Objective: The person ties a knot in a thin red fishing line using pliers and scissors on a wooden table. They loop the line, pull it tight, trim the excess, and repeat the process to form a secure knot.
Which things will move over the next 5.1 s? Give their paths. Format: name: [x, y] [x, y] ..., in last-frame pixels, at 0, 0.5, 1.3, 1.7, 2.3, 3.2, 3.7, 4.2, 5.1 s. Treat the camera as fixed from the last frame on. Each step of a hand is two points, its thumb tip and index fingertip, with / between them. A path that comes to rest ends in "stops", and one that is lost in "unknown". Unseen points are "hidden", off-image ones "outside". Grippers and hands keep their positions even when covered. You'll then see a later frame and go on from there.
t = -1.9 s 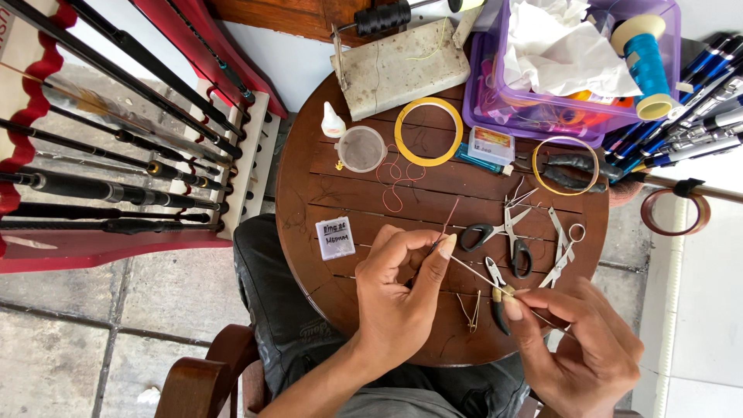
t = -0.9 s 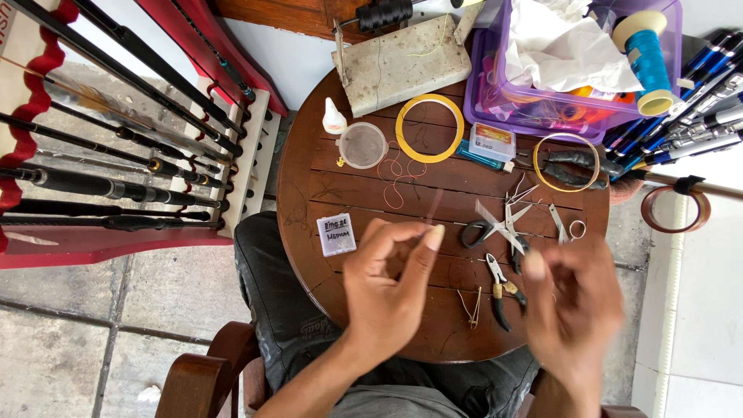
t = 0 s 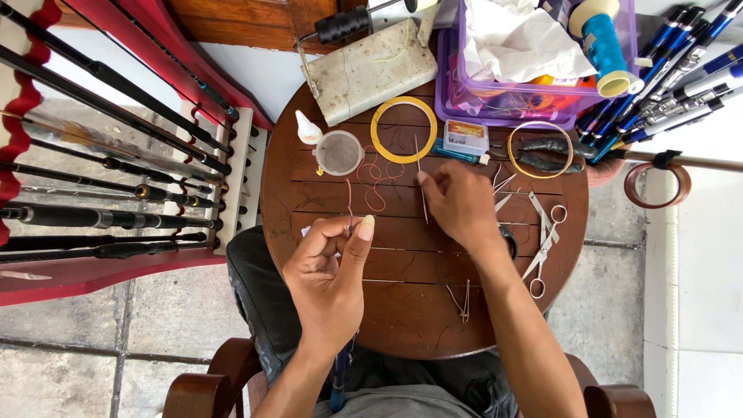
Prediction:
metal nail clipper: [462, 303] [462, 303] [481, 311] [506, 274] [511, 279] [474, 287] [465, 289] [462, 287] [455, 282]
blue fishing rod with red tip line: [342, 362] [357, 353] [346, 382] [344, 391] [343, 396] [363, 380] [361, 377] [362, 373] [363, 369]
left hand: [368, 232]/[361, 229] [394, 229]/[390, 229] [415, 240]/[411, 237] [416, 241]/[411, 238] [416, 245]/[397, 213] [447, 283]/[443, 273] [450, 287]/[445, 280] [449, 285]/[444, 279] [445, 277]/[442, 279]
right hand: [420, 175]/[436, 186] [462, 297]/[481, 279] [475, 299]/[481, 302] [497, 286]/[501, 301] [508, 287]/[509, 295] [469, 318]/[508, 290] [463, 315]/[490, 293] [462, 309]/[486, 291] [457, 297]/[486, 294]

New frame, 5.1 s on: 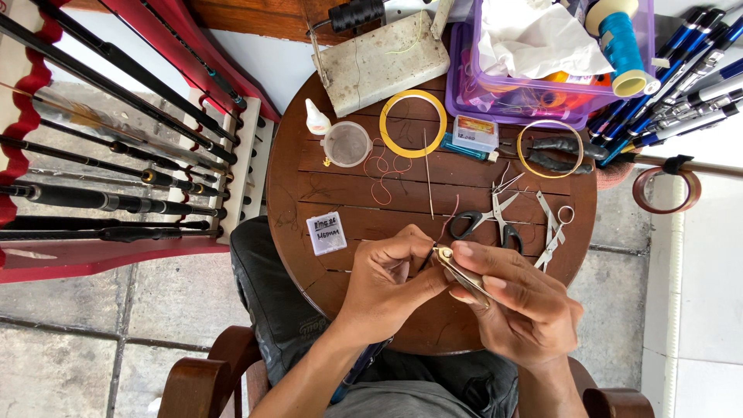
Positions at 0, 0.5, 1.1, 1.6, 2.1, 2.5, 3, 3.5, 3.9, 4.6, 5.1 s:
metal nail clipper: [463, 274] [471, 288] [479, 304] stops
blue fishing rod with red tip line: [367, 358] [354, 326] [373, 347] [378, 345] [394, 329] [407, 327] [411, 338] [416, 333] [415, 329] [456, 257] [433, 296]
left hand: [452, 270]/[449, 272] [404, 220]/[403, 210] [444, 249]/[446, 234] [438, 248]/[443, 210] [394, 239]/[431, 203] [430, 266]/[446, 273] [457, 278]/[459, 270] [459, 273]/[465, 253] [456, 273]/[458, 256] [459, 270]/[459, 251] [456, 266]/[459, 249]
right hand: [464, 290]/[495, 287] [450, 288]/[468, 281] [472, 255]/[444, 202] [466, 264]/[460, 265] [437, 264]/[430, 255] [485, 233]/[484, 225] [486, 255]/[482, 243] [482, 254]/[476, 250] [474, 264]/[466, 261] [476, 277]/[473, 271] [474, 270]/[476, 268]

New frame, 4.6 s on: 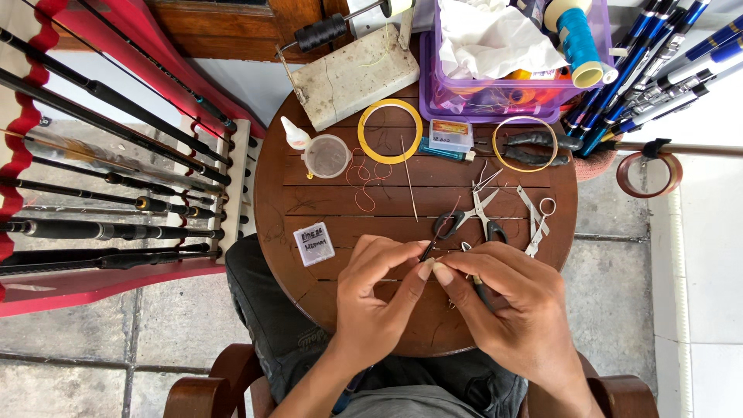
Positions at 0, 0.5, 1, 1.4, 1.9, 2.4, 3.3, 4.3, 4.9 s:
blue fishing rod with red tip line: [423, 255] [402, 294] [397, 299] [382, 329] [383, 337] [356, 383] [428, 248] [418, 260] [418, 261]
left hand: [427, 267]/[426, 249] [424, 264]/[421, 247] [425, 263]/[424, 243] [414, 276]/[416, 252] [422, 284]/[428, 262] [418, 262]/[426, 257] [414, 254]/[419, 251] [408, 249]/[413, 251] [408, 252]/[412, 255]
right hand: [441, 272]/[439, 267] [439, 266]/[441, 264] [438, 264]/[440, 262] [444, 277]/[432, 237] [434, 269]/[432, 255] [433, 261]/[433, 252] [447, 250]/[434, 241] [461, 273]/[459, 259] [453, 268]/[447, 248]

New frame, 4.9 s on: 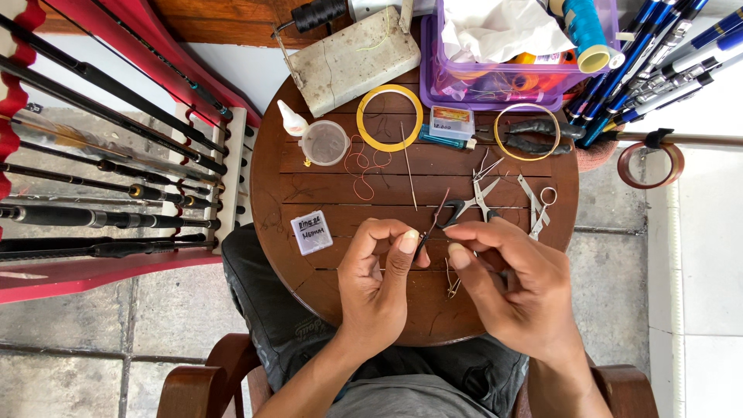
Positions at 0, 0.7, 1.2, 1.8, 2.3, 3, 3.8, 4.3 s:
blue fishing rod with red tip line: [420, 247] [422, 245] [425, 239] [425, 238] [427, 240] [433, 239] [401, 285] [358, 356]
left hand: [410, 238]/[414, 242] [411, 240]/[414, 243] [412, 240]/[416, 241] [411, 242]/[414, 240] [415, 243]/[418, 244] [423, 242]/[421, 232] [434, 250]/[435, 235] [426, 249]/[426, 226]
right hand: [456, 254]/[450, 234] [444, 250]/[446, 249] [446, 253]/[446, 251] [440, 252]/[440, 250] [436, 252]/[431, 249] [440, 249]/[438, 246] [445, 243]/[443, 239] [467, 242]/[464, 246]

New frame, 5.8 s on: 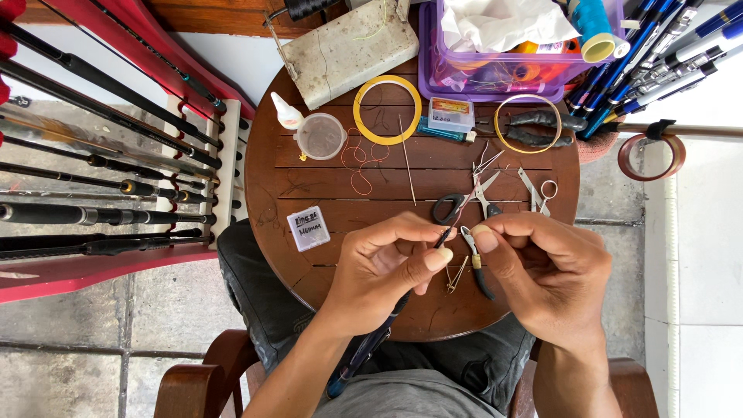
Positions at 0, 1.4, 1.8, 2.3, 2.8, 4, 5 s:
blue fishing rod with red tip line: [381, 330] [369, 355] [365, 358] [378, 346] stops
left hand: [440, 260]/[442, 238] [449, 257]/[467, 225] [444, 256]/[464, 225] [440, 253]/[457, 228] [440, 250]/[451, 238] stops
right hand: [481, 233]/[486, 239] [489, 236]/[494, 242] [483, 244]/[486, 252] [483, 242]/[487, 250] [480, 249]/[486, 255] [484, 249]/[492, 246] [487, 246]/[493, 247]

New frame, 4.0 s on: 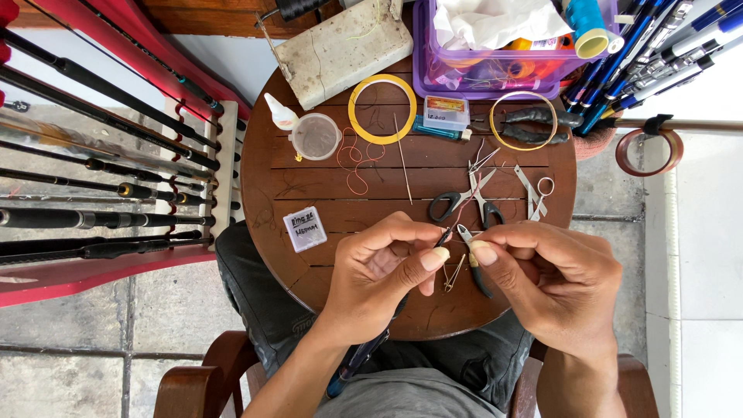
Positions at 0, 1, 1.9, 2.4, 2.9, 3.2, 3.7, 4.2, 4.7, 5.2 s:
left hand: [439, 258]/[441, 239] [436, 253]/[445, 241] [447, 266]/[445, 248] [438, 256]/[442, 247] [432, 254]/[442, 244] [431, 250]/[450, 244] [442, 258]/[449, 240] [437, 252]/[431, 241] [435, 256]/[435, 248] [442, 270]/[438, 255]
right hand: [478, 247]/[485, 244] [480, 244]/[486, 246] [476, 240]/[481, 246] [480, 243]/[485, 247] [475, 246]/[482, 250] [480, 242]/[484, 248] [480, 243]/[487, 249] [473, 266]/[480, 265] [481, 246]/[489, 250] [474, 249]/[480, 248]

